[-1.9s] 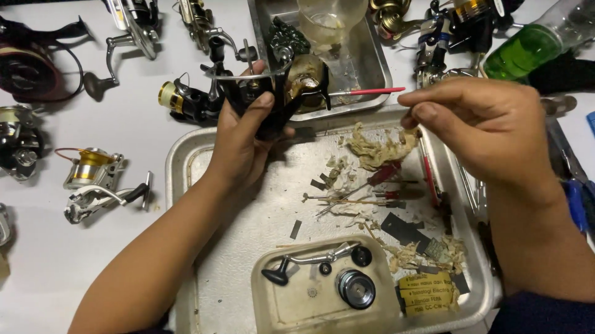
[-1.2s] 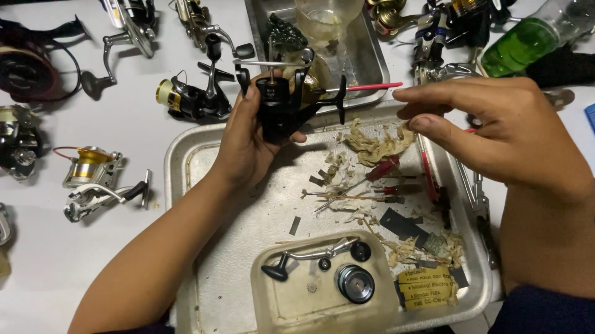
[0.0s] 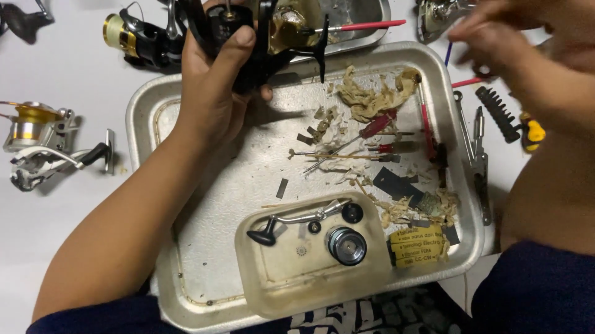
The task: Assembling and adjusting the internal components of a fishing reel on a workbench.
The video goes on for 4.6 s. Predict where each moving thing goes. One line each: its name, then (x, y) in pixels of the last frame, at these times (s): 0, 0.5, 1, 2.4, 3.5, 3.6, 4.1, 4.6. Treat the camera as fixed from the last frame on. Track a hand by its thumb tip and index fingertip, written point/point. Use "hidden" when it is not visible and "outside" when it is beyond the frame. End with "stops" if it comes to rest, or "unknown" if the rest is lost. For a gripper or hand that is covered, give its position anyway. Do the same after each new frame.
black spinning reel body with silver bail: (237, 42) (241, 40) (196, 22) (206, 36) (231, 62) (226, 54) (232, 53) (250, 66)
left hand: (250, 35)/(234, 14) (247, 31)/(236, 6) (197, 15)/outside (211, 44)/outside (250, 88)/(229, 34) (244, 82)/(228, 29) (253, 74)/(234, 25) (266, 85)/(249, 34)
right hand: (480, 33)/(457, 36) (448, 50)/(421, 37) outside (519, 87)/(514, 80) (584, 70)/(568, 48) outside/(581, 38) (546, 83)/(542, 75) (401, 123)/(381, 124)

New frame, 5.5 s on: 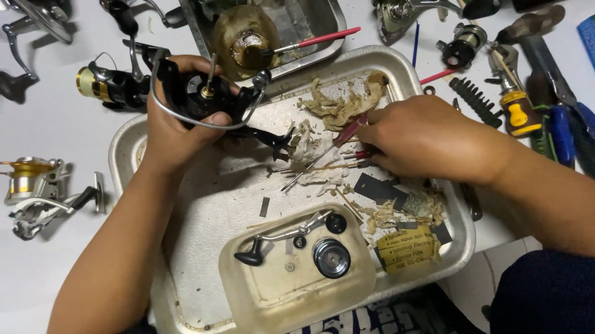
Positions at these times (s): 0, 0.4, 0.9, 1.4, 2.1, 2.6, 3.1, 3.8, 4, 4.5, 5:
black spinning reel body with silver bail: (212, 104) (216, 107) (235, 122) (239, 136) (246, 134) stops
long screwdriver with red and clear handle: (351, 157) (373, 137) (412, 29) (376, 60) (376, 67) (367, 68) (370, 68) (368, 68) (368, 68) (371, 69) (370, 88)
left hand: (228, 116)/(209, 71) (222, 115)/(214, 77) (244, 130)/(233, 95) (247, 149)/(247, 113) (261, 145)/(257, 114) (262, 146)/(260, 118) (260, 147)/(259, 121) (259, 148)/(259, 121) (260, 149)/(260, 119) (260, 147)/(259, 120) (264, 145)/(259, 124)
right hand: (373, 157)/(374, 143) (391, 134)/(386, 123) (458, 29)/(450, 30) (400, 57)/(380, 33) (374, 61)/(372, 52) (368, 76)/(367, 63) (381, 80)/(374, 52) (377, 62)/(373, 13) (368, 68)/(365, 27) (375, 40)/(368, 9) (375, 92)/(370, 84)

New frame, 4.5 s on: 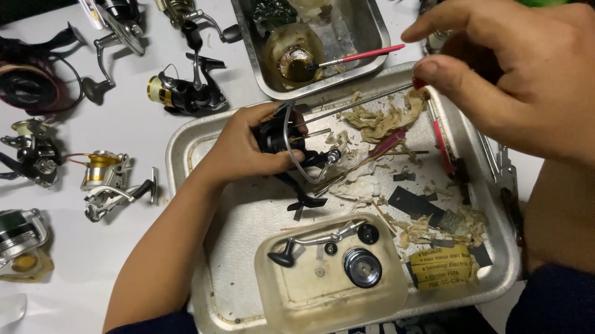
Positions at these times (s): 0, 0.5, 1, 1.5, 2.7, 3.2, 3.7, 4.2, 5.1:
long screwdriver with red and clear handle: (411, 84) (408, 103) (391, 94) (382, 94) (377, 96) (375, 98) (374, 99) (373, 97) (377, 95)
left hand: (300, 154)/(301, 130) (303, 153)/(299, 133) (306, 153)/(304, 127) (305, 154)/(303, 133) (308, 152)/(304, 128) (308, 153)/(306, 127) (310, 154)/(306, 124) (308, 155)/(299, 108) (305, 151)/(300, 129)
right hand: (420, 61)/(414, 31) (416, 108)/(411, 100) (389, 93)/(400, 92) (375, 93)/(377, 92) (362, 91)/(364, 95) (361, 95)/(364, 101) (363, 105)/(364, 104) (361, 93)/(358, 100) (366, 93)/(371, 96)

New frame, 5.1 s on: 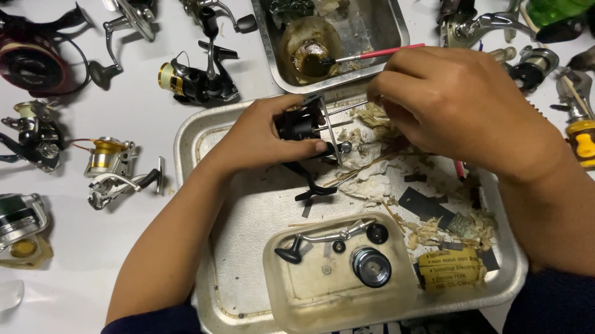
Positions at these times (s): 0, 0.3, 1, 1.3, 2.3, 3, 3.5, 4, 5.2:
black spinning reel body with silver bail: (302, 133) (291, 126) (232, 122) (214, 113) (213, 111) (215, 110) (221, 115) (243, 126) (245, 135)
long screwdriver with red and clear handle: (400, 92) (400, 87) (362, 124) (360, 126) (363, 120) (376, 125) (442, 186) (444, 201) (444, 201)
left hand: (323, 146)/(317, 123) (313, 139)/(312, 108) (245, 117)/(240, 98) (223, 111)/(222, 91) (213, 102)/(217, 85) (217, 104)/(222, 90) (226, 109)/(219, 91) (250, 128)/(245, 107) (265, 149)/(258, 97)
right hand: (388, 89)/(394, 93) (396, 89)/(393, 85) (359, 132)/(355, 129) (358, 135)/(348, 128) (347, 122)/(352, 117) (380, 133)/(368, 128) (432, 177)/(396, 133) (409, 166)/(393, 150) (258, 127)/(253, 125)

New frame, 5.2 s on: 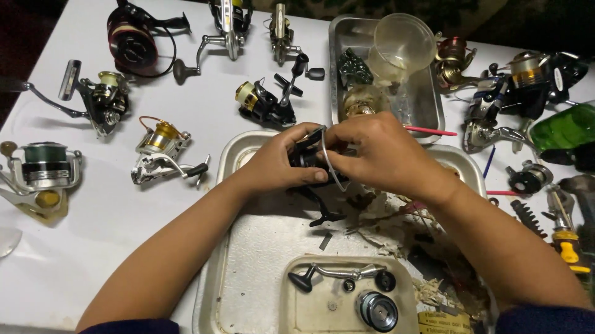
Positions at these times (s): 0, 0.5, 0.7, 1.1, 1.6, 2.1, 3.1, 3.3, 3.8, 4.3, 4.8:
left hand: (324, 176)/(328, 133) (328, 173)/(328, 131) (328, 172)/(326, 129) (327, 172)/(323, 124) (327, 172)/(325, 130) (328, 172)/(325, 127) (331, 173)/(327, 117) (330, 176)/(325, 121) (325, 172)/(323, 118) (325, 174)/(325, 122) (327, 184)/(327, 124)
right hand: (325, 157)/(321, 154) (314, 151)/(318, 145) (313, 149)/(317, 142) (312, 145)/(313, 135) (314, 153)/(322, 140) (318, 156)/(322, 140) (313, 157)/(317, 146) (311, 158)/(310, 145) (310, 164)/(310, 147) (307, 161)/(308, 147) (320, 163)/(321, 148)

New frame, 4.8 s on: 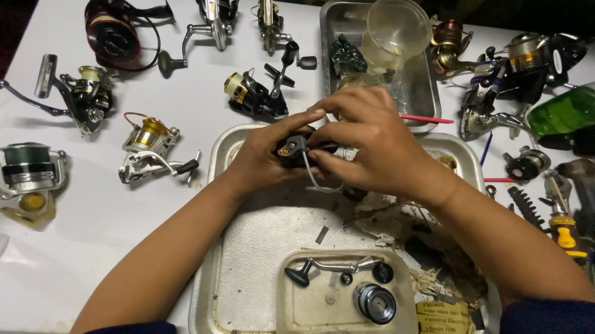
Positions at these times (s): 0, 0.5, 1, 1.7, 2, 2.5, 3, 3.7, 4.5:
black spinning reel body with silver bail: (302, 153) (302, 145) (278, 134) (280, 144) (300, 146) (329, 159) (364, 150) (353, 159) (350, 163)
small steel ring wrench: (492, 193) (492, 193) (492, 193) (505, 216) (534, 179) (488, 130) (466, 139) (428, 155) (394, 161)
left hand: (320, 176)/(319, 114) (319, 164)/(307, 120) (298, 150)/(279, 114) (295, 163)/(283, 123) (311, 165)/(296, 127) (333, 184)/(336, 136) (373, 171)/(382, 116) (361, 179)/(373, 123) (357, 181)/(366, 137)
right hand: (313, 155)/(313, 140) (410, 101)/(428, 121) (560, 124)/(556, 134) (501, 215)/(489, 204) (520, 198)/(521, 192) (498, 133)/(471, 92) (444, 146)/(440, 133) (421, 161)/(407, 152) (389, 170)/(373, 165)

